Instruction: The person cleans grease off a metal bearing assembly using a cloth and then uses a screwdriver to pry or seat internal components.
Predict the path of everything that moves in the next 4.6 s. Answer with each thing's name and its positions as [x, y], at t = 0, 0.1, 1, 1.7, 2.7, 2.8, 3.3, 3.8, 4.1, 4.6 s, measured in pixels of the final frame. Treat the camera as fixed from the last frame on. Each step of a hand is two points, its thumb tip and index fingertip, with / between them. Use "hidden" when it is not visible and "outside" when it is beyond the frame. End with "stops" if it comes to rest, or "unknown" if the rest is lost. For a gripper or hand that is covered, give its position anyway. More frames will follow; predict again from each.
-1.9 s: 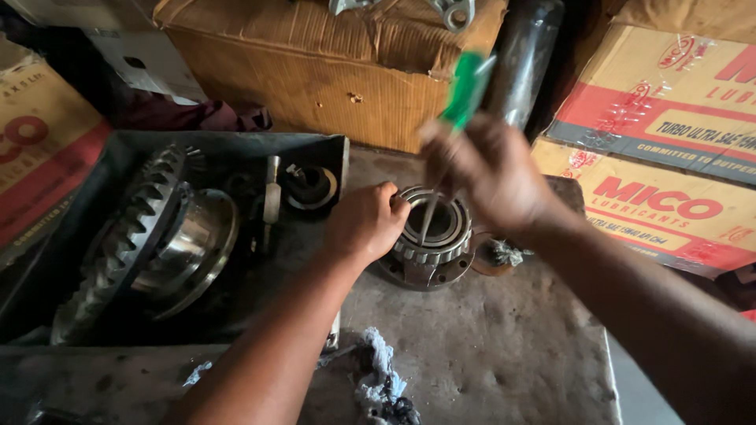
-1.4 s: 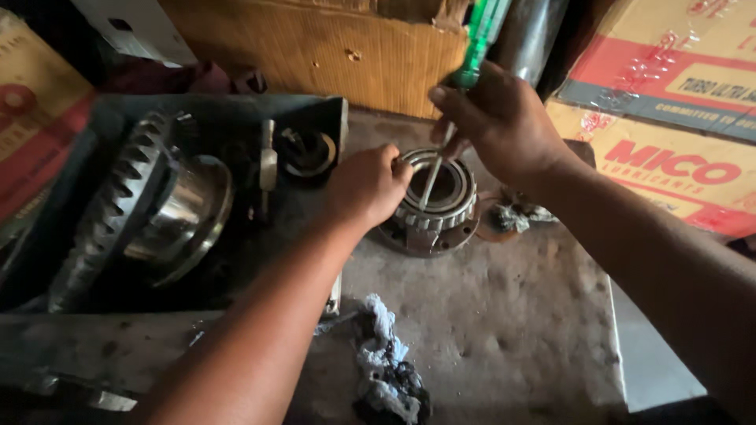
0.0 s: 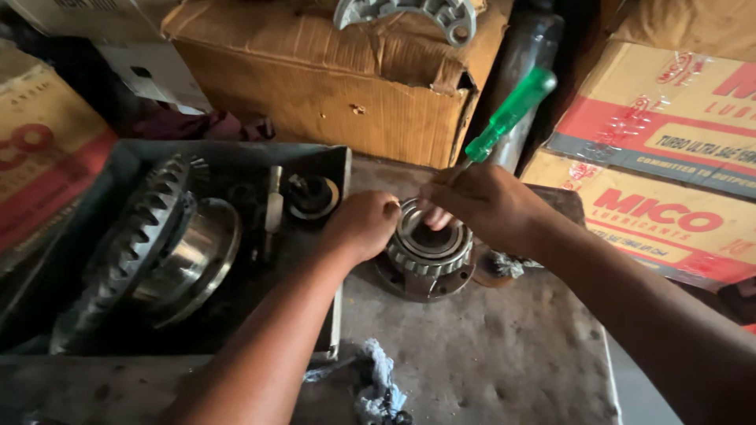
green-handled screwdriver: [472, 158] [468, 158] [465, 156] [447, 151] [448, 155] [440, 145] [455, 149] [452, 151] [460, 154] [463, 153]
right hand: [429, 188]/[426, 210] [428, 192]/[426, 207] [425, 188]/[426, 208] [414, 187]/[416, 208] [419, 192]/[422, 197] [421, 190]/[428, 210] [419, 186]/[423, 207] [413, 184]/[417, 205] [421, 184]/[421, 206] [427, 183]/[425, 199]

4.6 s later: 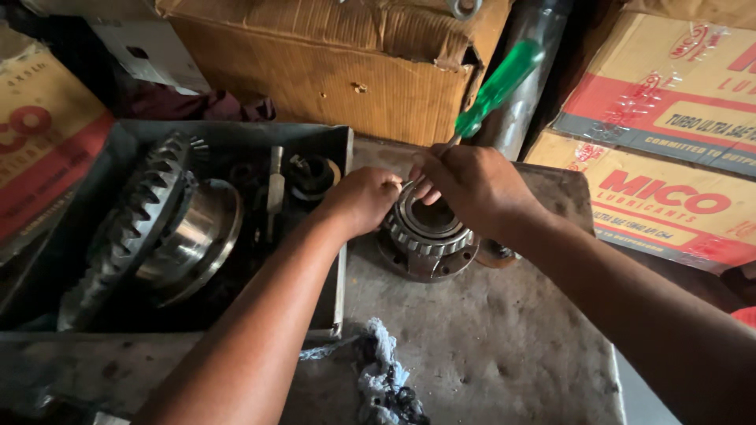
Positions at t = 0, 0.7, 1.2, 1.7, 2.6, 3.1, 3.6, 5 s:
green-handled screwdriver: [463, 131] [478, 106] [512, 94] [493, 95] [453, 141] hidden hidden hidden
greasy grey-white rag: [502, 251] [502, 251] [502, 251] [502, 251] [502, 251] [502, 251] [502, 251] [429, 197]
right hand: [426, 161]/[424, 179] [435, 139]/[443, 156] [462, 129]/[474, 160] [463, 134]/[475, 160] [454, 171]/[449, 190] [448, 174]/[459, 169] [492, 151]/[500, 139] [438, 203]/[433, 187]

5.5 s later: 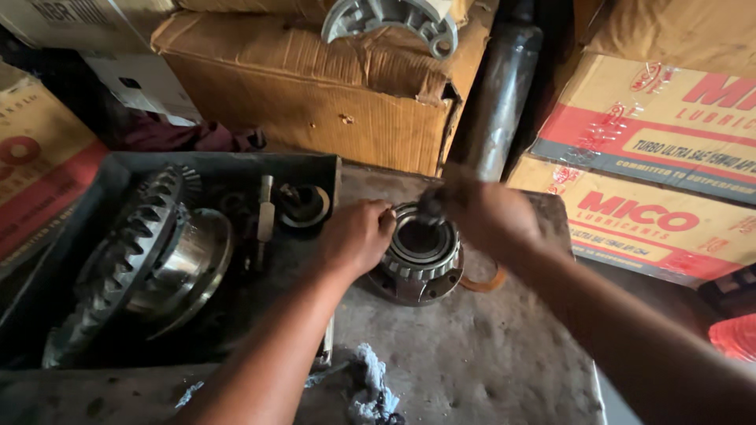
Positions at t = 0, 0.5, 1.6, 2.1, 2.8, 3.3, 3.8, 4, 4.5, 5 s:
greasy grey-white rag: [432, 207] [437, 193] [433, 203] [433, 216] [416, 246] [445, 246] [432, 246] [445, 183] [472, 184] [450, 251]
left hand: [393, 215]/[389, 217] [396, 213]/[392, 208] [399, 212]/[394, 209] [395, 214]/[389, 216] [394, 213]/[387, 217] [394, 214]/[387, 216] [394, 214]/[387, 215] [438, 198]/[428, 164] [459, 186]/[460, 171] [436, 254]/[436, 251]
right hand: [444, 207]/[459, 197] [456, 180]/[458, 160] [444, 204]/[445, 199] [444, 211]/[458, 217] [432, 259]/[423, 248] [442, 248]/[454, 238] [423, 245]/[428, 234] [450, 164]/[433, 168] [512, 159]/[500, 162] [467, 245]/[462, 245]

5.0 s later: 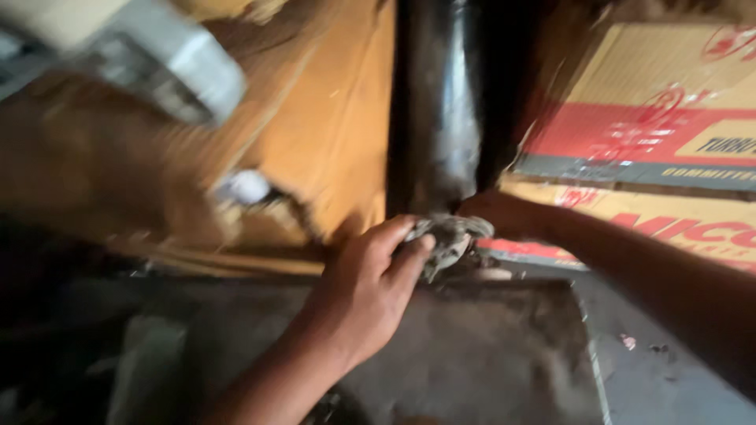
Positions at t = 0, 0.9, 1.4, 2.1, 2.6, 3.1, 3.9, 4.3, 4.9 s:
green-handled screwdriver: hidden hidden hidden hidden [414, 204] [399, 94] [427, 155] [428, 144] [439, 135]
greasy grey-white rag: [446, 238] [418, 318] [462, 294] [462, 327] [456, 226] [415, 149] [359, 189] [377, 202] [395, 154]
left hand: [431, 242]/[432, 238] [401, 323]/[399, 293] [443, 312]/[445, 286] [454, 336]/[443, 323] [448, 232]/[436, 233] [412, 149]/[401, 143] [352, 195]/[342, 190] [386, 218]/[363, 201] [402, 167]/[381, 148]
right hand: [466, 228]/[461, 228] [442, 347]/[436, 337] [397, 294]/[394, 286] [381, 298]/[380, 293] [464, 177]/[466, 175] [508, 103]/[508, 109] [411, 181]/[411, 192] [408, 170]/[409, 182] [444, 114]/[436, 132]

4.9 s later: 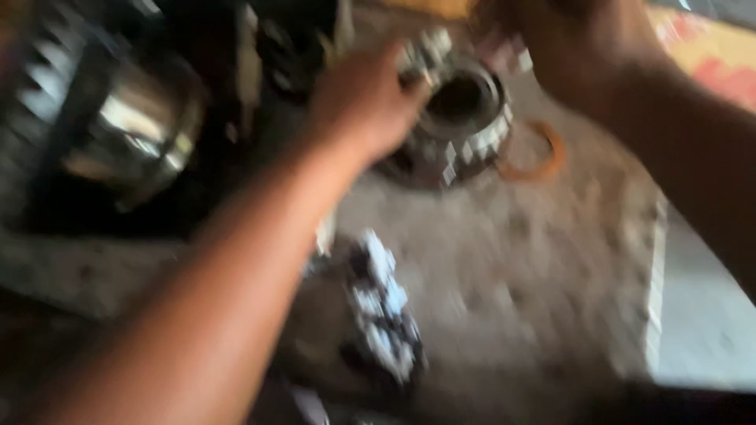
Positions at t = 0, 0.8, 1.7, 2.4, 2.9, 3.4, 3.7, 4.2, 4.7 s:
green-handled screwdriver: [496, 20] outside [511, 71] [545, 43] [568, 30] [543, 47] [551, 49] [553, 24] [541, 55]
greasy grey-white rag: [425, 53] [402, 83] [400, 150] [408, 128] [417, 123] [454, 363] stops
left hand: [433, 76]/[405, 46] [391, 106]/[370, 90] [401, 159]/[390, 132] [412, 141]/[397, 116] [423, 145]/[420, 106] [485, 244]/[459, 233] [404, 145]/[407, 123] [404, 137]/[404, 126] [407, 152]/[404, 132]
right hand: outside/[491, 16] [479, 30]/[465, 58] [471, 108]/[459, 128] [487, 79]/[472, 100] [507, 68]/[483, 95] [485, 88]/[481, 97] [491, 98]/[477, 97] [482, 73]/[471, 84] [476, 106]/[463, 112]

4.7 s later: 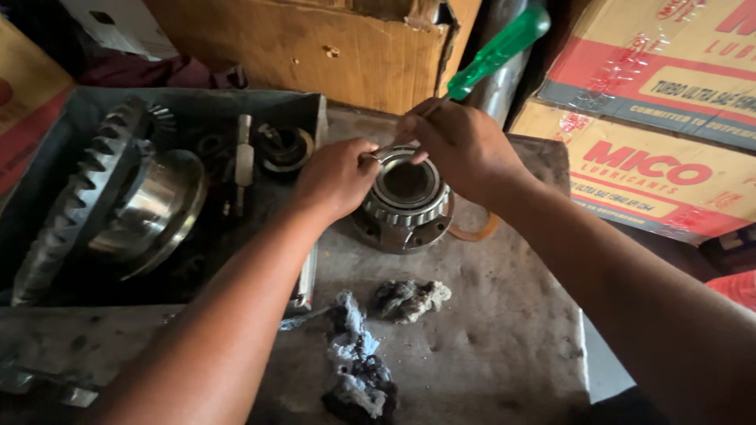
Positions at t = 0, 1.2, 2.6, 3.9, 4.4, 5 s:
green-handled screwdriver: [454, 93] [452, 95] [446, 96] [447, 91] [446, 90] [436, 95]
left hand: [375, 162]/[373, 149] [381, 168]/[373, 165] [370, 167]/[367, 150] stops

